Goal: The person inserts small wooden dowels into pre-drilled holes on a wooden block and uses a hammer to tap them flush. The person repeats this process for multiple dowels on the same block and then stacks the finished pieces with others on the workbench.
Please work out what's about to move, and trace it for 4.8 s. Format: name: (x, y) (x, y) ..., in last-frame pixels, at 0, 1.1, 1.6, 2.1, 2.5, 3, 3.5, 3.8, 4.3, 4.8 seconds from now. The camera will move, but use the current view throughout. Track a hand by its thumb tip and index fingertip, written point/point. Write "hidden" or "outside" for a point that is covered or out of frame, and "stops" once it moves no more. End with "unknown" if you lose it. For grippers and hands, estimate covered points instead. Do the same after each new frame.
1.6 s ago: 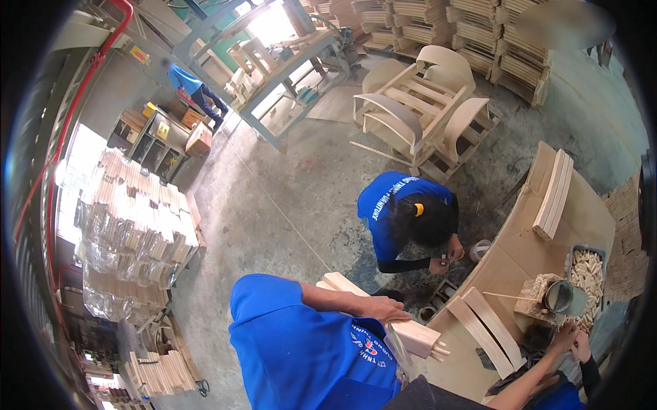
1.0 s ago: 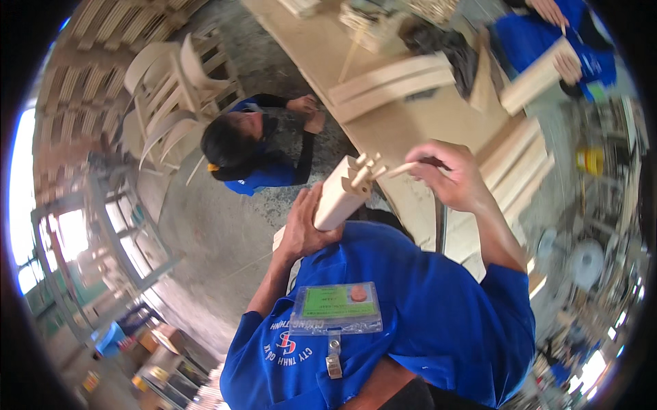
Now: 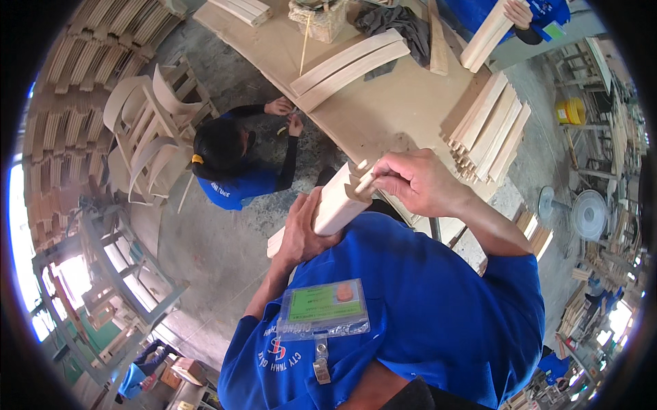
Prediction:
bundle of three drilled wooden slats: (333, 207) (354, 200) (357, 194) (360, 195) (365, 197) (360, 199) (354, 205) (352, 201) (354, 203) (318, 175)
dark-headed mallet: (435, 228) (428, 178) (458, 170) (511, 166) (473, 173) (476, 163) (514, 151) (456, 166) (471, 154) (454, 157)
small wooden dowel: (366, 183) (408, 180) hidden hidden hidden hidden hidden hidden hidden hidden
left hand: (338, 231)/(322, 188) (363, 224)/(353, 179) (357, 221)/(353, 181) (358, 221)/(356, 177) (362, 223)/(361, 178) (361, 223)/(359, 178) (354, 227)/(353, 182) (356, 222)/(358, 181) (356, 224)/(359, 181) (327, 198)/(320, 154)
right hand: (376, 184)/(379, 174) (421, 186)/(429, 175) (453, 171)/(441, 173) (501, 170)/(490, 169) (470, 189)/(465, 182) (475, 179)/(467, 168) (488, 170)/(482, 160) (453, 179)/(450, 170) (462, 165)/(456, 159) (443, 161)/(446, 154)

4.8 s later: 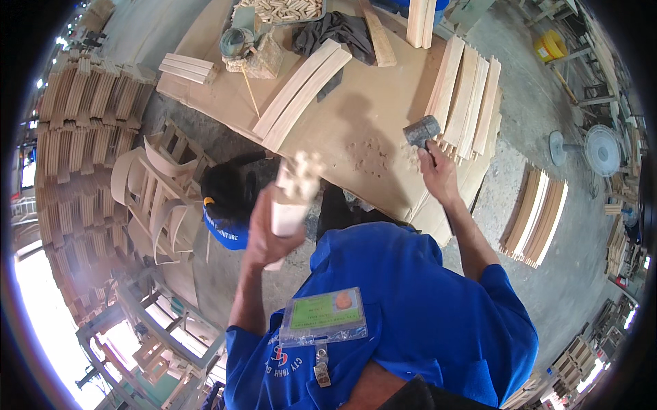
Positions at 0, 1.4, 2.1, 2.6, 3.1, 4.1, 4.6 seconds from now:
bundle of three drilled wooden slats: (289, 210) (352, 100) (286, 112) (255, 113) (271, 92) (263, 81) (274, 90)
left hand: (304, 229)/(287, 191) (317, 128)/(300, 111) (332, 128)/(287, 88) (296, 137)/(261, 78) (296, 119)/(268, 70) (288, 116)/(260, 57) (304, 107)/(264, 59)
right hand: (418, 154)/(421, 145) (334, 115)/(341, 85) (320, 148)/(301, 94) (300, 14)/(298, 7) (289, 21)/(285, 14) outside outside

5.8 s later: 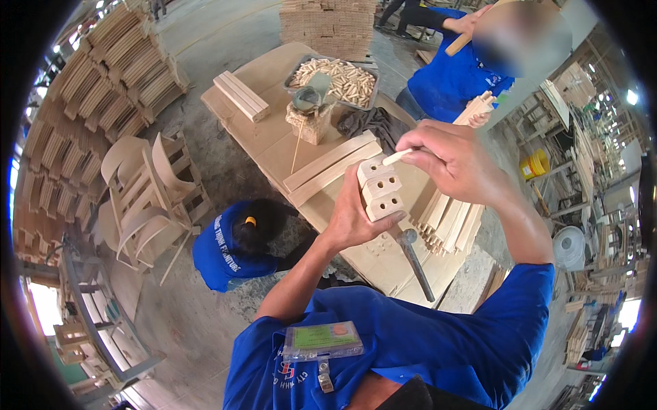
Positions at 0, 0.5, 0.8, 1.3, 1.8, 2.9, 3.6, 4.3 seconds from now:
bundle of three drilled wooden slats: (380, 191) (386, 195) (370, 189) (394, 174) (388, 171) (393, 187) stops
small wooden dowel: (396, 157) (392, 162) (402, 143) (414, 121) (410, 119) (388, 155) stops
left hand: (401, 216)/(376, 163) (405, 220)/(382, 171) (394, 215)/(371, 165) (417, 202)/(393, 146) (413, 198)/(387, 146) (407, 211)/(384, 159) stops
right hand: (409, 159)/(409, 149) (399, 167)/(405, 160) (411, 117)/(404, 104) (427, 131)/(430, 141) (420, 101)/(417, 99) (400, 151)/(398, 145) (392, 148)/(398, 144) (422, 167)/(419, 161)

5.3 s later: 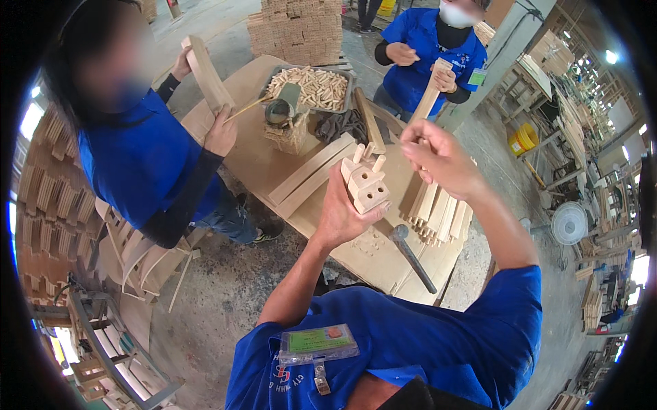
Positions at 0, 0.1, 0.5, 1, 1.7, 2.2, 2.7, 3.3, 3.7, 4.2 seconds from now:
bundle of three drilled wooden slats: (364, 186) (365, 185) (364, 183) (371, 182) (374, 183) (362, 184) (362, 181) (360, 182) (364, 186) (315, 187)
small wooden dowel: (358, 154) (360, 152) (358, 151) (366, 151) (367, 154) (356, 151) (353, 151) (354, 152) (357, 158) (288, 159)
small wooden dowel: (369, 151) (370, 150) (368, 148) hidden hidden (366, 148) (363, 147) (363, 149) (366, 154) (304, 152)
small wooden dowel: (379, 163) (379, 162) (377, 161) hidden hidden (375, 161) (373, 160) (370, 162) (376, 168) (319, 165)
small wooden dowel: hidden (425, 165) (421, 179) (378, 164) (370, 165) (365, 165) (361, 165) (361, 167) (367, 174) (303, 173)
small wooden dowel: hidden hidden hidden hidden hidden hidden hidden (394, 176) (381, 186) (323, 185)
left hand: (386, 206)/(356, 160) (387, 206)/(357, 161) (387, 205)/(357, 159) (392, 203)/(362, 158) (393, 204)/(364, 159) (385, 203)/(355, 157) (385, 203)/(355, 160) (385, 204)/(354, 159) (388, 207)/(357, 164) (351, 206)/(310, 158)
right hand: (406, 157)/(405, 150) (420, 164)/(415, 153) (419, 174)/(417, 170) (390, 166)/(387, 161) (378, 170)/(389, 163) (426, 177)/(418, 165) (411, 205)/(407, 201) (401, 175)/(402, 165) (383, 187)/(397, 175) (366, 147)/(369, 140)

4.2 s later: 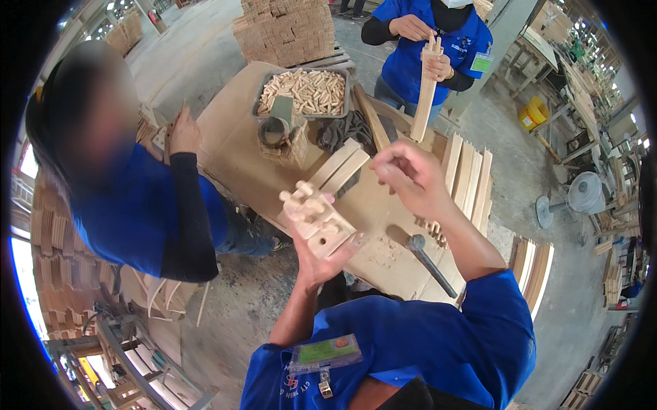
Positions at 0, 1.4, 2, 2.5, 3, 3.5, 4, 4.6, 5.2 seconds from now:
bundle of three drilled wooden slats: (320, 225) (308, 202) (329, 184) (346, 189) (348, 186) (346, 188) (330, 203) (358, 203) (374, 203)
dark-headed mallet: (427, 260) (427, 260) (427, 260) (427, 260) (427, 260) (427, 260) (427, 260) (427, 260) (431, 245)
small wooden dowel: (287, 198) (278, 181) (305, 156) (326, 166) (331, 160) (330, 162) (310, 182) (339, 175) (360, 171)
small wooden dowel: (304, 188) (293, 173) (315, 150) (334, 156) (337, 149) (336, 151) (319, 171) (354, 168) (371, 168)
small wooden dowel: (321, 200) (309, 186) (330, 159) (352, 165) (357, 158) (355, 159) (337, 183) (365, 184) (382, 180)
small wooden dowel: (306, 211) (294, 195) (321, 167) (346, 176) (352, 171) (351, 172) (329, 195) (353, 194) (371, 186)
small wooden dowel: (328, 221) (316, 201) (345, 173) hidden hidden hidden (353, 200) (376, 206) (391, 200)
small wooden dowel: hidden hidden (361, 178) (362, 197) (357, 190) (357, 184) (344, 212) (363, 217) (379, 206)
left hand: (362, 240)/(311, 194) (341, 219)/(312, 182) (364, 190)/(313, 162) (375, 196)/(325, 167) (375, 195)/(323, 166) (379, 192)/(324, 165) (364, 212)/(314, 181) (391, 220)/(350, 177) (403, 223)/(366, 175)
right hand: (372, 176)/(375, 165) (327, 91)/(328, 96) (372, 175)/(365, 169) (369, 199)/(363, 189) (363, 189)/(357, 180) (357, 191)/(362, 183) (353, 133)/(358, 138) (401, 214)/(406, 213) (423, 243)/(425, 240)

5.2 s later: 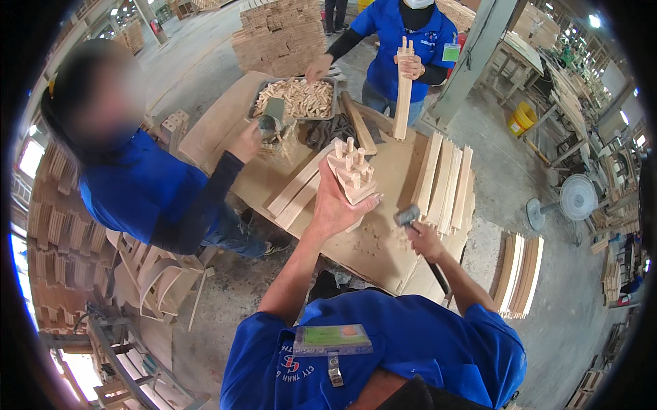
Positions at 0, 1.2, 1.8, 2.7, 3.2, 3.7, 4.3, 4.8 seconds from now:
bundle of three drilled wooden slats: (352, 177) (361, 174) (365, 173) (360, 176) (366, 179) (349, 178) (361, 199) (377, 197)
dark-headed mallet: (417, 233) (483, 113) (519, 77) (473, 38) (459, 42) (438, 140) (434, 256) (428, 249)
small wooden dowel: (339, 149) (349, 144) (353, 146) (348, 149) hidden hidden hidden hidden
small wooden dowel: (349, 146) (360, 140) (364, 142) (359, 144) hidden hidden hidden hidden
small wooden dowel: (359, 157) (371, 152) (375, 155) hidden hidden hidden hidden hidden
small wooden dowel: (349, 162) (361, 157) (366, 159) hidden hidden hidden hidden hidden
small wooden dowel: (368, 174) (382, 169) (385, 173) hidden hidden hidden hidden hidden
small wooden dowel: (357, 180) (373, 176) (377, 179) hidden hidden hidden hidden hidden
left hand: (381, 196)/(345, 152) (387, 191)/(351, 151) (390, 193)/(356, 155) (383, 197)/(354, 156) (386, 202)/(360, 159) (372, 200)/(346, 159) (380, 216)/(373, 181) (396, 220)/(384, 181)
right hand: (408, 231)/(411, 229) (465, 146)/(466, 135) (459, 123)/(465, 111) (458, 72)/(446, 73) (442, 73)/(441, 70) (421, 164)/(418, 155) (422, 260)/(418, 260) (417, 258)/(415, 247)

